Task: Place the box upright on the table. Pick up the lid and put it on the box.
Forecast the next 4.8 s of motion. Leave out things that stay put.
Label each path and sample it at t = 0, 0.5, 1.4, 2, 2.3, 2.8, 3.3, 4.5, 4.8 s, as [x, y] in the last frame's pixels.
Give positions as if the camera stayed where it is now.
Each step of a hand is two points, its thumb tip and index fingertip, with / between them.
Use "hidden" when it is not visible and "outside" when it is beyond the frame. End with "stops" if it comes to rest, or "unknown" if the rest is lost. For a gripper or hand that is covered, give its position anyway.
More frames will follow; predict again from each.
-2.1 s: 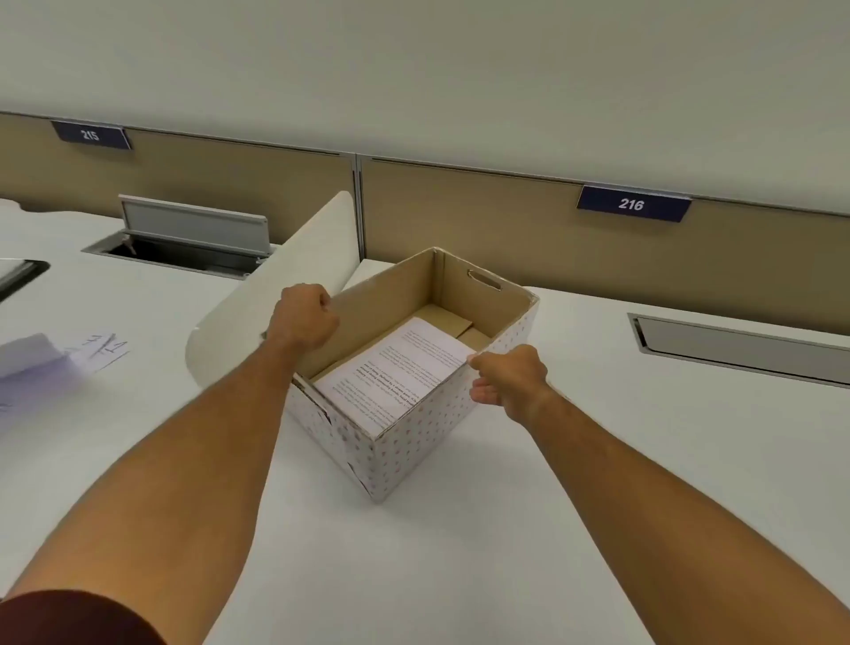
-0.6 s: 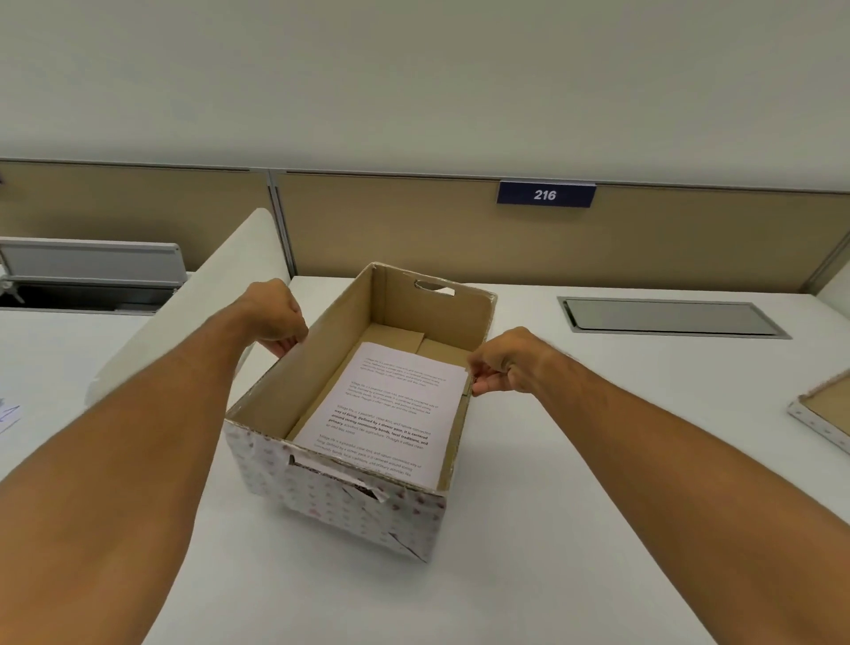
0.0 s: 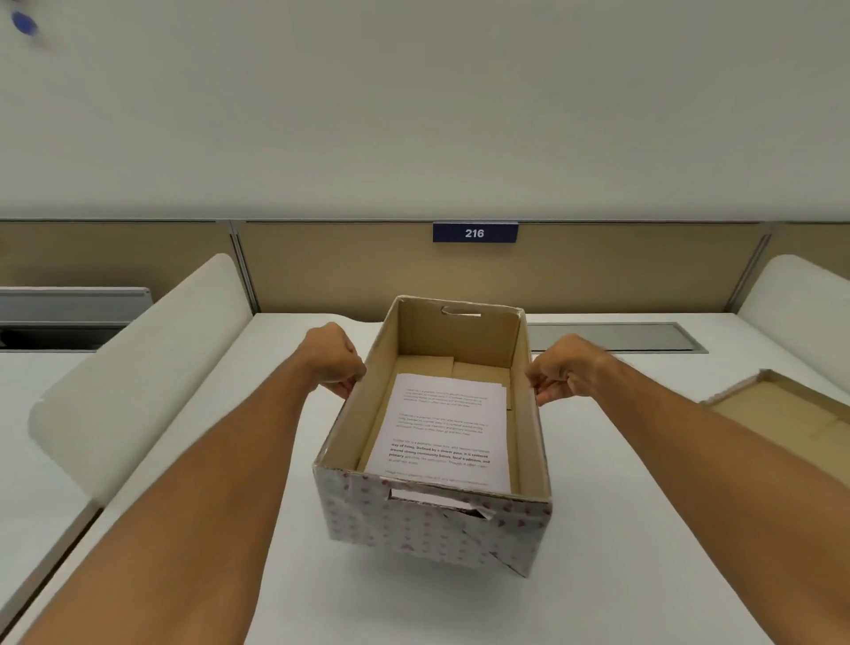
heart-patterned cardboard box: [438, 436] [572, 449] stops
heart-patterned box lid: [797, 426] [797, 426] [797, 426] [797, 426] [797, 426] [797, 426] [787, 472] [687, 384] [685, 390]
left hand: [362, 376]/[358, 377] [484, 396]/[476, 399] [490, 401]/[482, 407] [669, 406]/[614, 358] [789, 448]/[727, 370] [836, 488]/[768, 414] [813, 501]/[741, 436] [734, 416]/[747, 416] [747, 386]/[745, 395]
right hand: [536, 381]/[539, 387] [638, 384]/[648, 389] [646, 386]/[649, 387] [703, 430]/[724, 384] [795, 463]/[822, 414] outside outside outside outside

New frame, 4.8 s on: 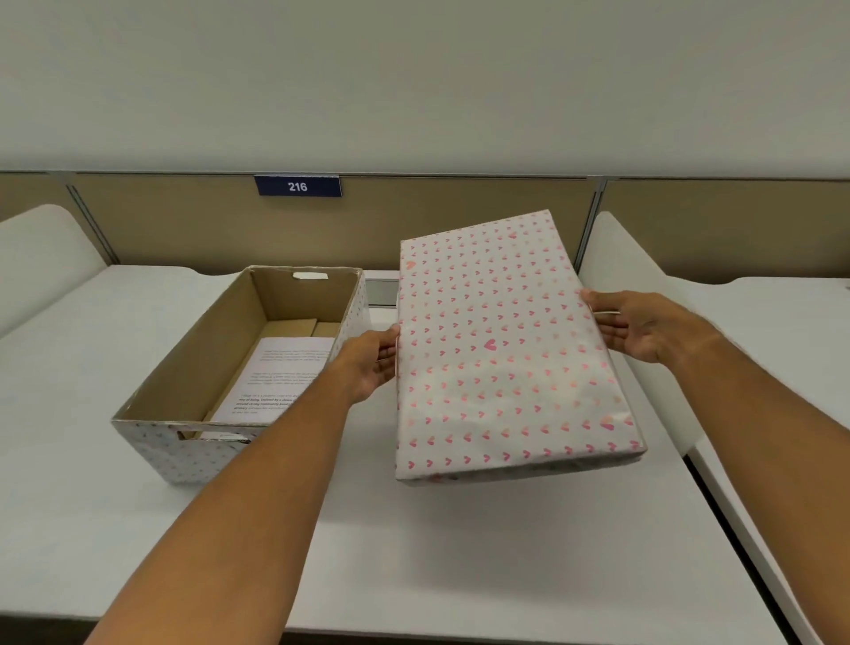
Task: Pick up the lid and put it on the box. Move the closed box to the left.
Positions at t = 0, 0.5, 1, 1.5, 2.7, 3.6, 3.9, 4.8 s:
heart-patterned cardboard box: [252, 375] [252, 375] [252, 375] [252, 375] [252, 375] [252, 375] [252, 375] [256, 415]
heart-patterned box lid: [502, 346] [416, 331] [298, 327] [292, 330] [298, 348] [284, 344] [284, 346] [293, 347]
left hand: [399, 330]/[402, 338] [317, 301]/[317, 311] [181, 289]/[182, 300] [181, 296]/[178, 309] [199, 319]/[198, 331] [173, 350]/[178, 347] [172, 357]/[174, 355] [197, 326]/[187, 330]
right hand: [577, 296]/[580, 306] [496, 297]/[502, 307] [354, 297]/[370, 308] [330, 305]/[345, 316] [336, 323]/[348, 332] [320, 350]/[337, 352] [319, 357]/[335, 361] [322, 328]/[335, 335]

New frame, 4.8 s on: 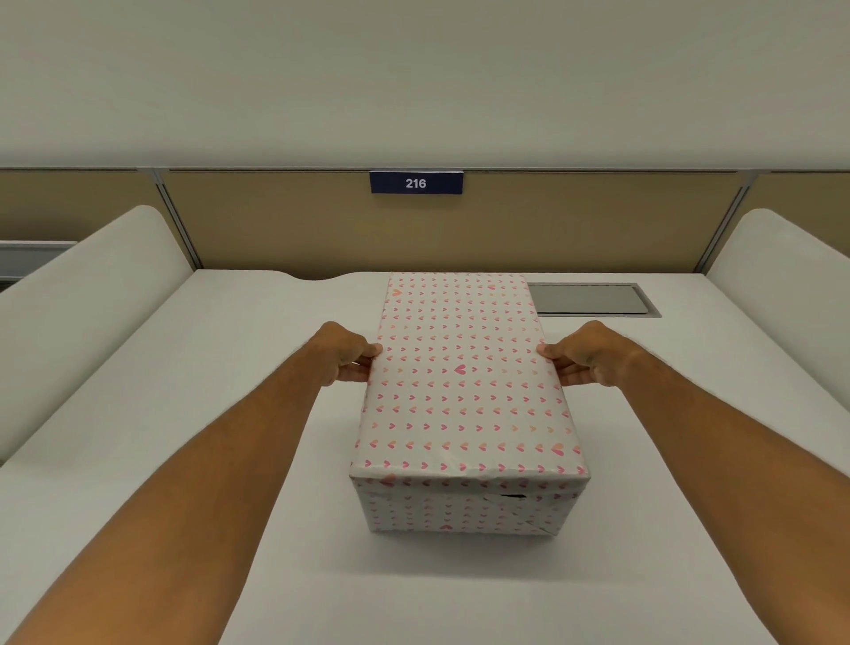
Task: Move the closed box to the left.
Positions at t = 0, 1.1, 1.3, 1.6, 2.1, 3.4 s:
heart-patterned cardboard box: [462, 452] [445, 441] [417, 432] [346, 418] [210, 383] [163, 349]
heart-patterned box lid: [462, 368] [439, 359] [410, 349] [342, 341] [216, 315] [173, 290]
left hand: [385, 351]/[374, 356] [360, 344]/[352, 347] [329, 335]/[322, 340] [257, 330]/[250, 334] [142, 298]/[138, 302] [106, 276]/[107, 279]
right hand: [533, 353]/[547, 361] [513, 337]/[516, 342] [484, 324]/[487, 330] [409, 310]/[415, 315] [287, 293]/[294, 297] [230, 271]/[237, 272]

